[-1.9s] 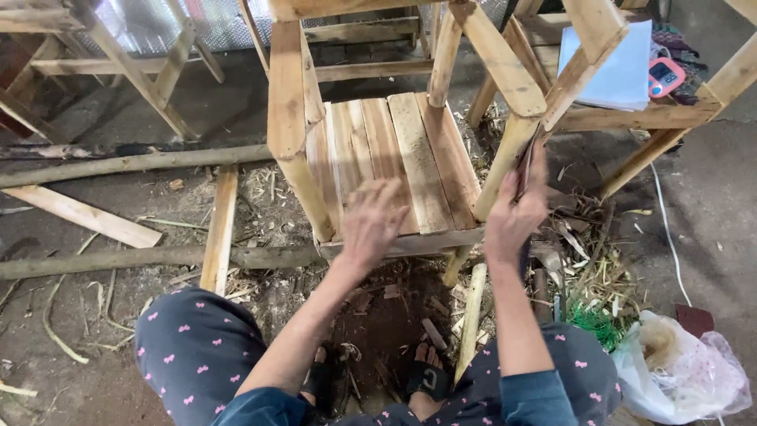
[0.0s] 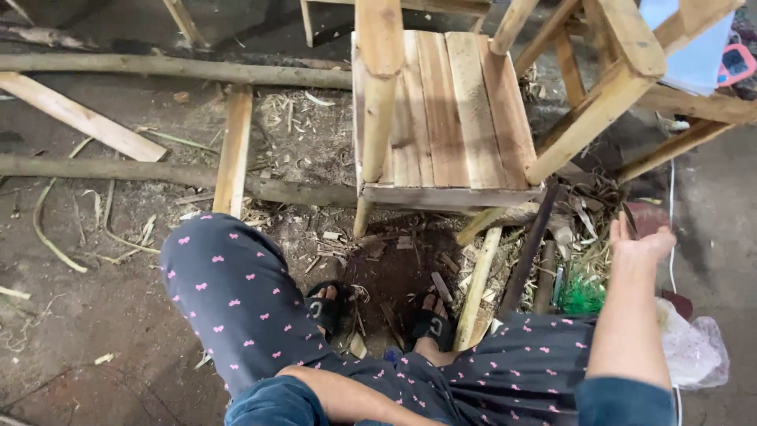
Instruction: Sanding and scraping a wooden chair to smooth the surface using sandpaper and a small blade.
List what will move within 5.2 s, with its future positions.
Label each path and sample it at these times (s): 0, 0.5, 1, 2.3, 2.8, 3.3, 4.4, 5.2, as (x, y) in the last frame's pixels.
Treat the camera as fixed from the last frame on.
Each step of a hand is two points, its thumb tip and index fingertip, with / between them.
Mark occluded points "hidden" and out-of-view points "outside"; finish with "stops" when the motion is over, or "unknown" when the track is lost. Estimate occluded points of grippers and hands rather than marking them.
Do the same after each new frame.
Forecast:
dark red sandpaper piece: (645, 220) (537, 194) (413, 164) (392, 105) (388, 105) (393, 121) (444, 122) (442, 110)
right hand: (667, 233)/(653, 216) (526, 178)/(519, 159) (417, 190)/(405, 160) (398, 140)/(380, 112) (395, 132)/(375, 103) (381, 111)/(367, 85) (447, 137)/(429, 125) (441, 134)/(430, 106)

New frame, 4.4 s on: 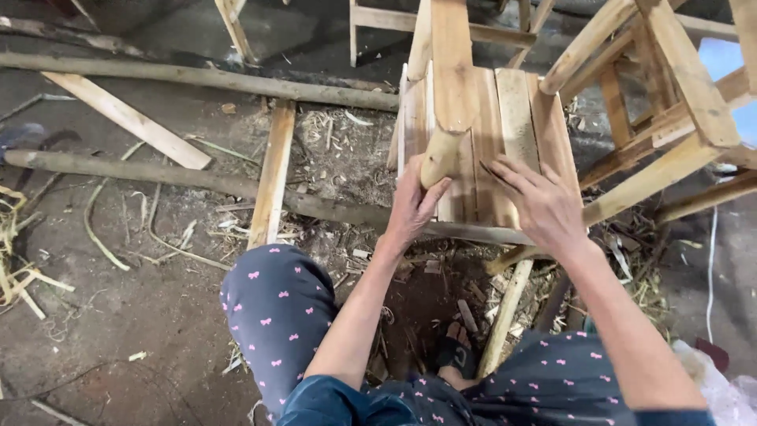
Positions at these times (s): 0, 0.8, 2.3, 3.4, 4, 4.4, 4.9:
dark red sandpaper piece: (497, 175) (493, 157) (530, 215) (525, 191) (525, 145) (515, 151) (516, 158)
left hand: (450, 179)/(440, 159) (438, 189)/(428, 172) (479, 225)/(501, 207) (482, 231)/(503, 209) (447, 187)/(420, 163) (439, 179)/(419, 160) (429, 179)/(404, 153)
right hand: (498, 190)/(481, 176) (489, 181)/(480, 152) (523, 240)/(520, 220) (523, 213)/(518, 191) (515, 172)/(516, 145) (508, 174)/(509, 149) (502, 178)/(509, 150)

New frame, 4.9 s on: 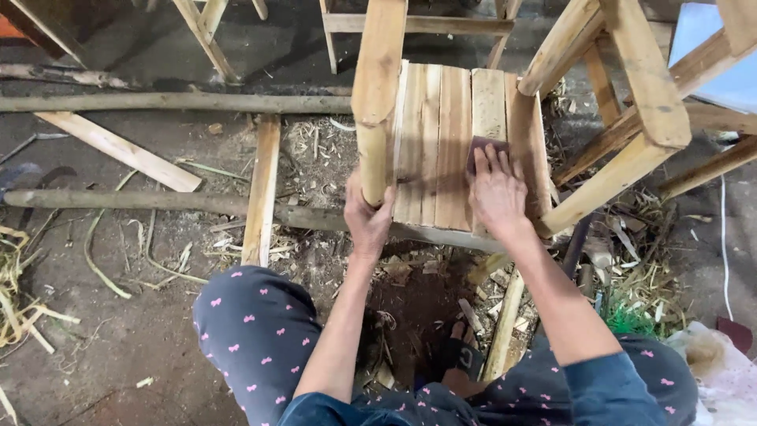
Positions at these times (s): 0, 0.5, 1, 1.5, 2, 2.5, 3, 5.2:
dark red sandpaper piece: (487, 154) (493, 151) (489, 136) (481, 120) (480, 122) (479, 97) (475, 155) (473, 177)
left hand: (396, 184)/(368, 160) (389, 186)/(377, 169) (388, 194)/(382, 181) (389, 195)/(383, 185) (391, 197)/(384, 187) (387, 193)/(380, 181) (388, 195)/(372, 193) outside
right hand: (475, 175)/(480, 147) (484, 172)/(487, 145) (474, 146)/(476, 124) (466, 137)/(470, 114) (464, 142)/(468, 121) (461, 115)/(469, 94) (464, 174)/(462, 150) (457, 203)/(469, 174)

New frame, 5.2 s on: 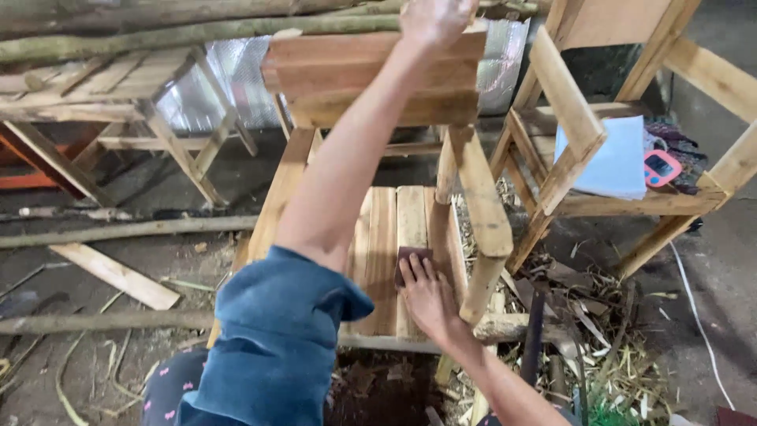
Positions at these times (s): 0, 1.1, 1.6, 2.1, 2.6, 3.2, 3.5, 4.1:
dark red sandpaper piece: (413, 263) (414, 267) (416, 262) (421, 276) (418, 262) (408, 251) (400, 264) (405, 271)
right hand: (400, 289)/(409, 260) (397, 292)/(407, 264) (399, 288)/(407, 260) (407, 294)/(409, 266) (413, 289)/(410, 258) (411, 266)/(408, 250) (404, 255)/(421, 223) (398, 284)/(393, 262)

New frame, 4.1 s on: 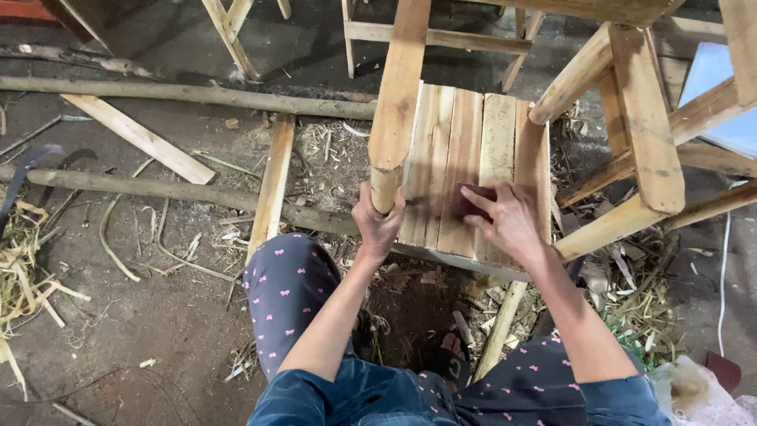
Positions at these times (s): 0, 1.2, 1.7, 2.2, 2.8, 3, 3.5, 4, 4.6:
dark red sandpaper piece: (474, 202) (480, 195) (482, 202) (495, 192) (457, 221) (457, 202) (453, 207) (454, 213) (458, 191)
right hand: (465, 215)/(462, 191) (470, 207)/(475, 178) (478, 217)/(480, 183) (507, 185)/(494, 177) (453, 241)/(459, 219) (455, 224)/(459, 209) (456, 226)/(458, 213) (455, 231)/(459, 219) (458, 207)/(462, 197)

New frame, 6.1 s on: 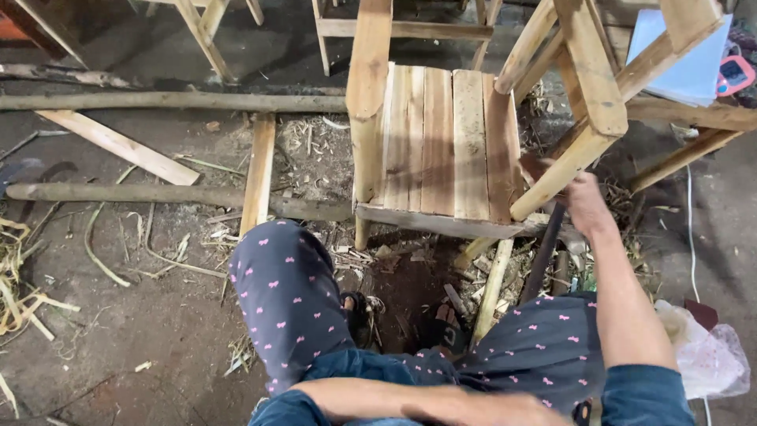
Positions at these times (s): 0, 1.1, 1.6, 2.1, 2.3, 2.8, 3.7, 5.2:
dark red sandpaper piece: (535, 168) (507, 175) (509, 162) (510, 143) (501, 111) (500, 113) (506, 136) (501, 116)
right hand: (558, 177)/(547, 164) (509, 183)/(510, 162) (505, 174)/(510, 157) (506, 155)/(506, 136) (500, 126)/(506, 112) (504, 129)/(507, 113) (507, 130)/(521, 134) (506, 123)/(520, 119)

